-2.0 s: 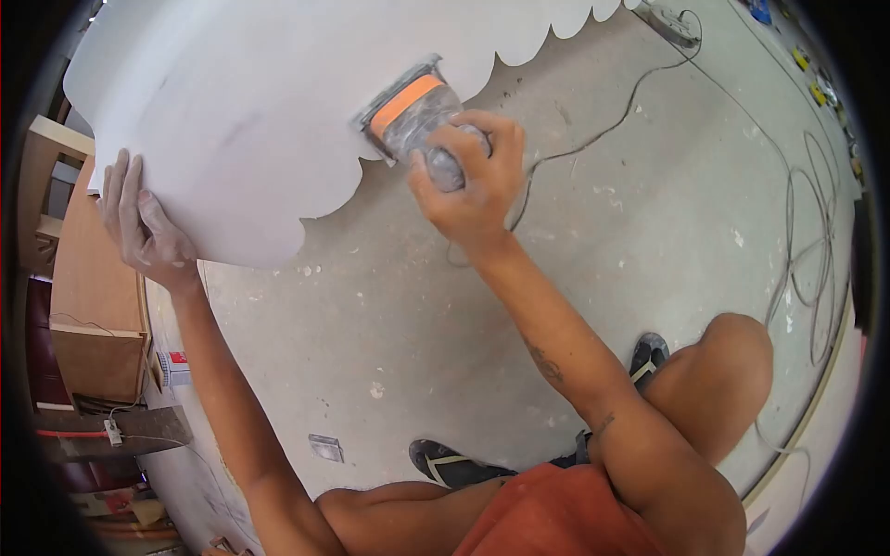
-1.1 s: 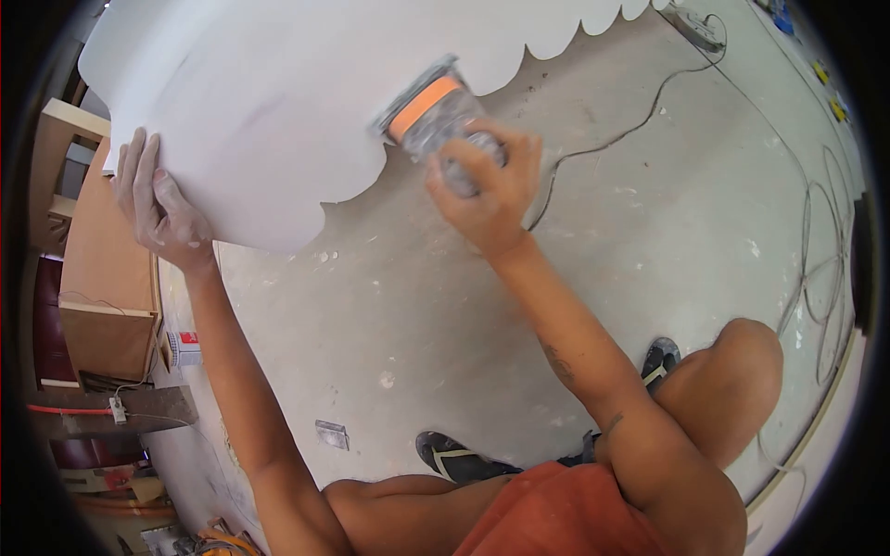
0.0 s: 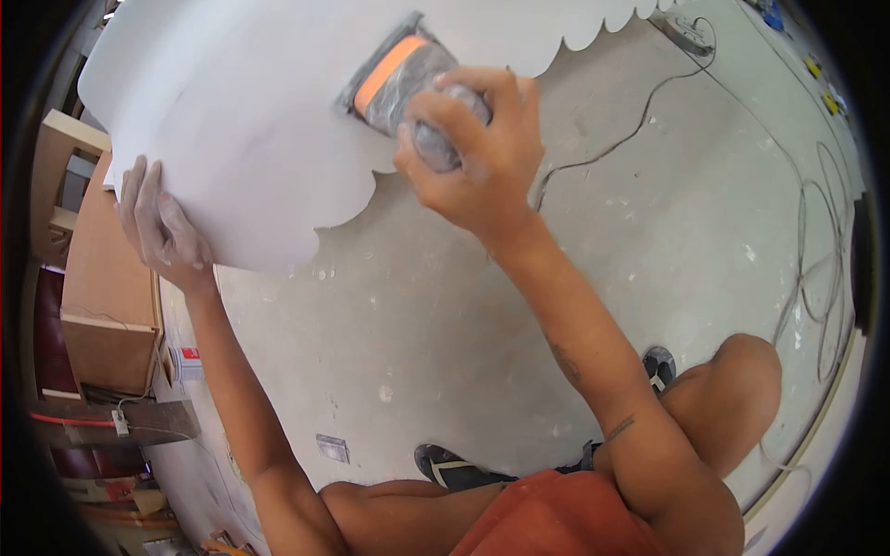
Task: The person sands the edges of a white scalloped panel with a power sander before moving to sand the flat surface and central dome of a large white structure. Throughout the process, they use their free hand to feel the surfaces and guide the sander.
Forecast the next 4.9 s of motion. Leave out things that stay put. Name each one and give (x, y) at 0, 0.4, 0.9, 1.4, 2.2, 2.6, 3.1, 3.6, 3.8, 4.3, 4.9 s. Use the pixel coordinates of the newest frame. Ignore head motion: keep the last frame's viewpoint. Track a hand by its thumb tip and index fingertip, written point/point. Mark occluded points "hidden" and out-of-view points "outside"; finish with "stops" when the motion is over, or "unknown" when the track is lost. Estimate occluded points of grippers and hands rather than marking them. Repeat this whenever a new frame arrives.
gray and orange power sander: (410, 90) (477, 85) (480, 113) (496, 108) (464, 137) (455, 140) (466, 126) (445, 59) (470, 120) (536, 48) (506, 105)
left hand: (160, 197)/(155, 160) (161, 202)/(157, 162) (159, 205)/(157, 165) (161, 205)/(157, 164) (162, 206)/(158, 164) (159, 206)/(155, 164) (166, 207)/(160, 164) (163, 207)/(161, 175) (164, 211)/(164, 174) (143, 252)/(137, 210) (146, 235)/(142, 193)
right hand: (421, 138)/(419, 116) (477, 118)/(493, 101) (484, 144)/(495, 130) (501, 132)/(516, 119) (466, 174)/(468, 163) (462, 180)/(461, 169) (475, 163)/(479, 148) (465, 81)/(473, 60) (478, 147)/(491, 134) (554, 55)/(574, 35) (511, 124)/(521, 116)

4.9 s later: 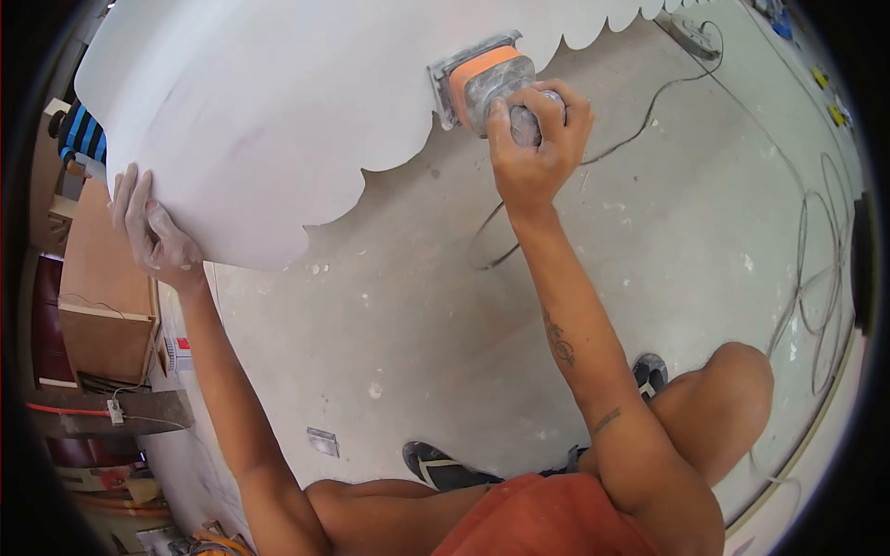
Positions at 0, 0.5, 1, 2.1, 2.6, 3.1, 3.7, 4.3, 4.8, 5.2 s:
gray and orange power sander: (494, 86) (496, 92) (496, 101) (286, 167) (292, 229) (297, 263) (207, 291) (289, 260) (310, 261) (289, 256)
left hand: (147, 207)/(146, 167) (154, 202)/(153, 165) (151, 200)/(151, 162) (156, 214)/(143, 184) (301, 287)/(337, 231) (303, 311)/(335, 254) (223, 326)/(252, 264) (297, 309)/(344, 250) (323, 311)/(363, 241) (303, 305)/(342, 232)
right hand: (500, 106)/(508, 96) (502, 108)/(510, 99) (501, 118)/(506, 110) (299, 197)/(279, 193) (294, 281)/(281, 273) (331, 312)/(299, 295) (222, 343)/(212, 302) (315, 316)/(287, 292) (332, 317)/(307, 296) (312, 307)/(291, 286)

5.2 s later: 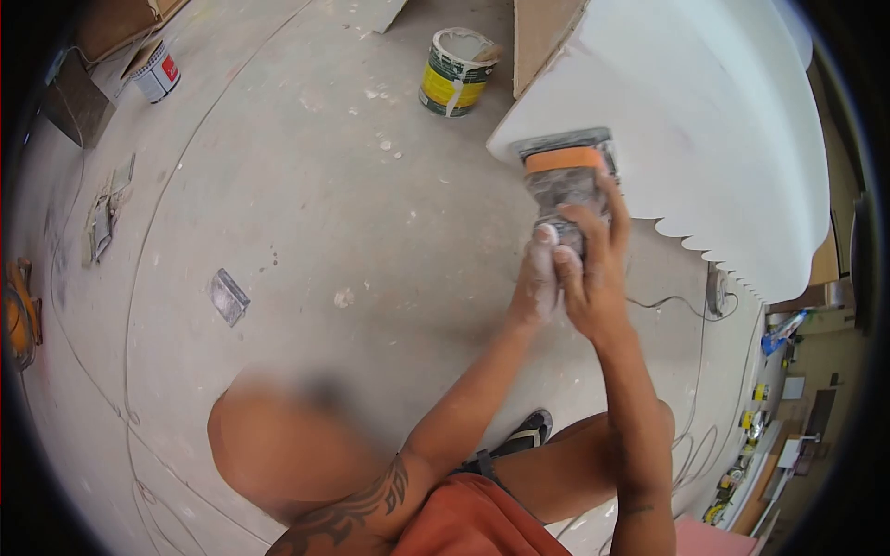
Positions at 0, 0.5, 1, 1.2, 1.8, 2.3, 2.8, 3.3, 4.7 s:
gray and orange power sander: (566, 181) (516, 182) (527, 171) (534, 171) (531, 173) (534, 176) (531, 179) (536, 175) (614, 164)
left hand: (524, 219)/(581, 206) (471, 219)/(511, 207) (490, 208)/(506, 200) (507, 206)/(508, 205) (486, 208)/(498, 210) (511, 211)/(505, 214) (504, 205)/(505, 217) (512, 209)/(505, 223) (606, 215)/(611, 245)
right hand: (556, 243)/(563, 210) (487, 250)/(503, 211) (508, 242)/(526, 203) (521, 240)/(537, 204) (520, 241)/(536, 207) (523, 241)/(537, 205) (519, 245)/(529, 207) (528, 242)/(536, 204) (620, 231)/(616, 196)

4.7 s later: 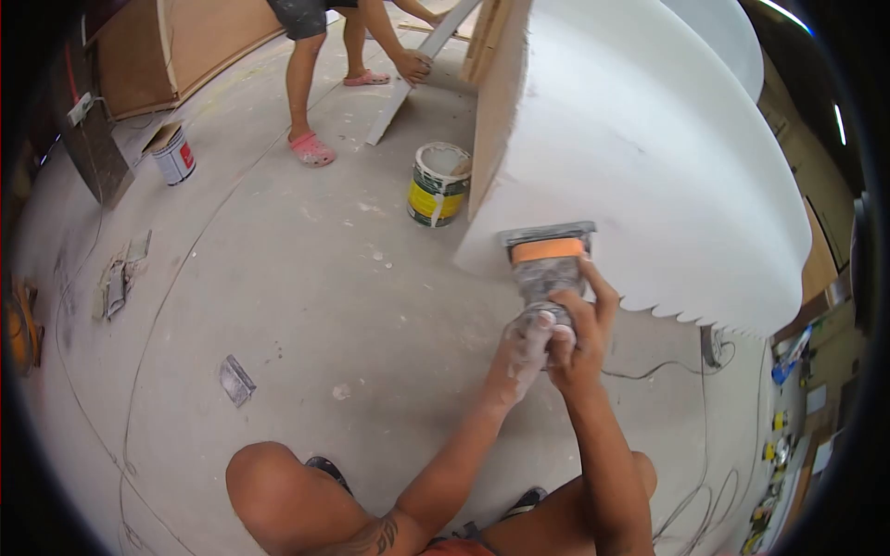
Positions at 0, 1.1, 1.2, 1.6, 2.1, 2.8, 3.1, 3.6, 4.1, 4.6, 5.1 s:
gray and orange power sander: (549, 268) (523, 287) (537, 272) (510, 294) (523, 280) (500, 293) (521, 297) (547, 299) (543, 300) (529, 294) (577, 250)
left hand: (546, 311)/(559, 334) (521, 322)/(531, 332) (538, 312)/(543, 322) (500, 328)/(520, 345) (513, 317)/(530, 334) (473, 332)/(502, 344) (486, 333)/(513, 340) (511, 329)/(553, 320) (499, 332)/(548, 317) (491, 327)/(537, 312) (569, 298)/(584, 304)
right hand: (549, 324)/(552, 295) (525, 334)/(525, 308) (543, 326)/(540, 296) (505, 339)/(509, 317) (518, 330)/(520, 304) (484, 342)/(491, 322) (500, 345)/(510, 324) (527, 339)/(538, 323) (514, 340)/(526, 324) (506, 337)/(516, 322) (583, 296)/(586, 274)

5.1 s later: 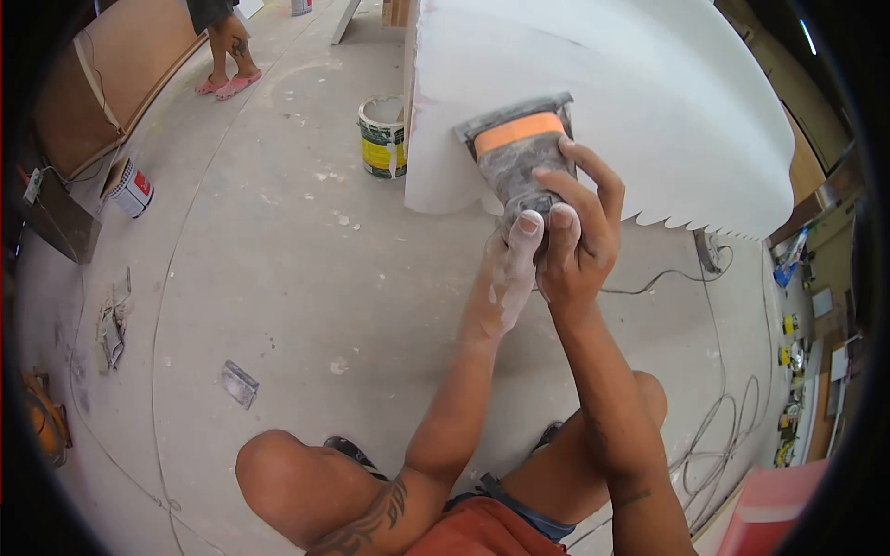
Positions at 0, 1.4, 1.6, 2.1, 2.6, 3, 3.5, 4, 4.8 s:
gray and orange power sander: (521, 156) (507, 146) (478, 175) (466, 188) (466, 187) (503, 152) (526, 164) (456, 211) (442, 200)
left hand: (523, 210)/(549, 217) (475, 216)/(524, 203) (445, 238)/(500, 222) (471, 243)/(499, 234) (440, 250)/(489, 232) (477, 221)/(517, 210) (523, 223)/(536, 224) (435, 266)/(471, 253) (431, 268)/(460, 258)
right hand: (537, 204)/(536, 179) (543, 188)/(519, 168) (512, 214)/(490, 202) (470, 230)/(465, 219) (474, 229)/(466, 217) (534, 189)/(510, 181) (589, 203)/(538, 185) (446, 265)/(454, 238) (431, 260)/(441, 224)

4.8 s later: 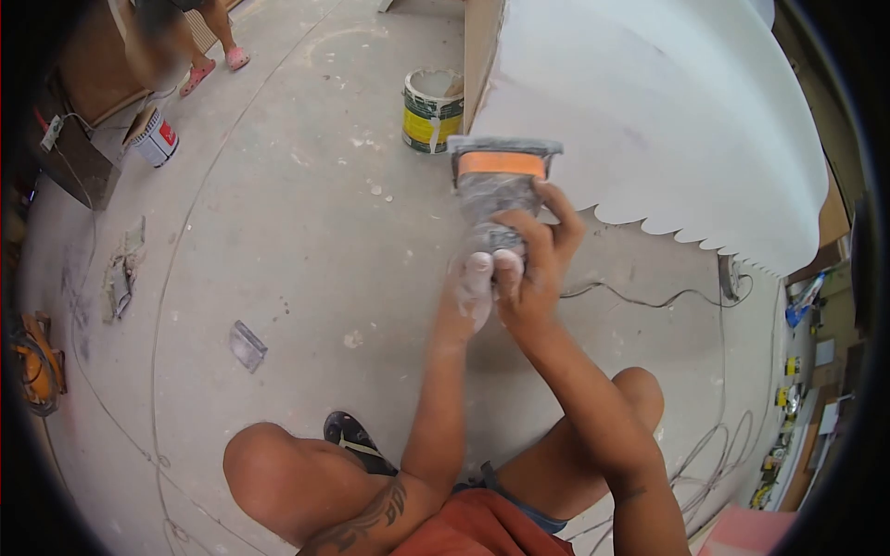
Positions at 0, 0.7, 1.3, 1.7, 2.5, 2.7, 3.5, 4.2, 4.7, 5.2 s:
gray and orange power sander: (501, 188) (553, 177) (552, 212) (593, 200) (541, 211) (561, 174) (584, 166) (544, 162) (600, 221) (720, 219)
left hand: (479, 258)/(504, 249) (541, 250)/(549, 243) (542, 268)/(536, 238) (592, 260)/(584, 227) (558, 245)/(572, 229) (563, 245)/(568, 232) (576, 237)/(566, 223) (535, 230)/(528, 218) (610, 260)/(593, 243) (695, 282)/(682, 266)
right hand: (487, 253)/(499, 213) (543, 244)/(555, 208) (553, 256)/(579, 222) (605, 240)/(627, 218) (508, 263)/(539, 231) (532, 227)/(579, 192) (564, 222)/(625, 167) (514, 235)/(578, 171) (607, 273)/(614, 242) (765, 263)/(742, 230)

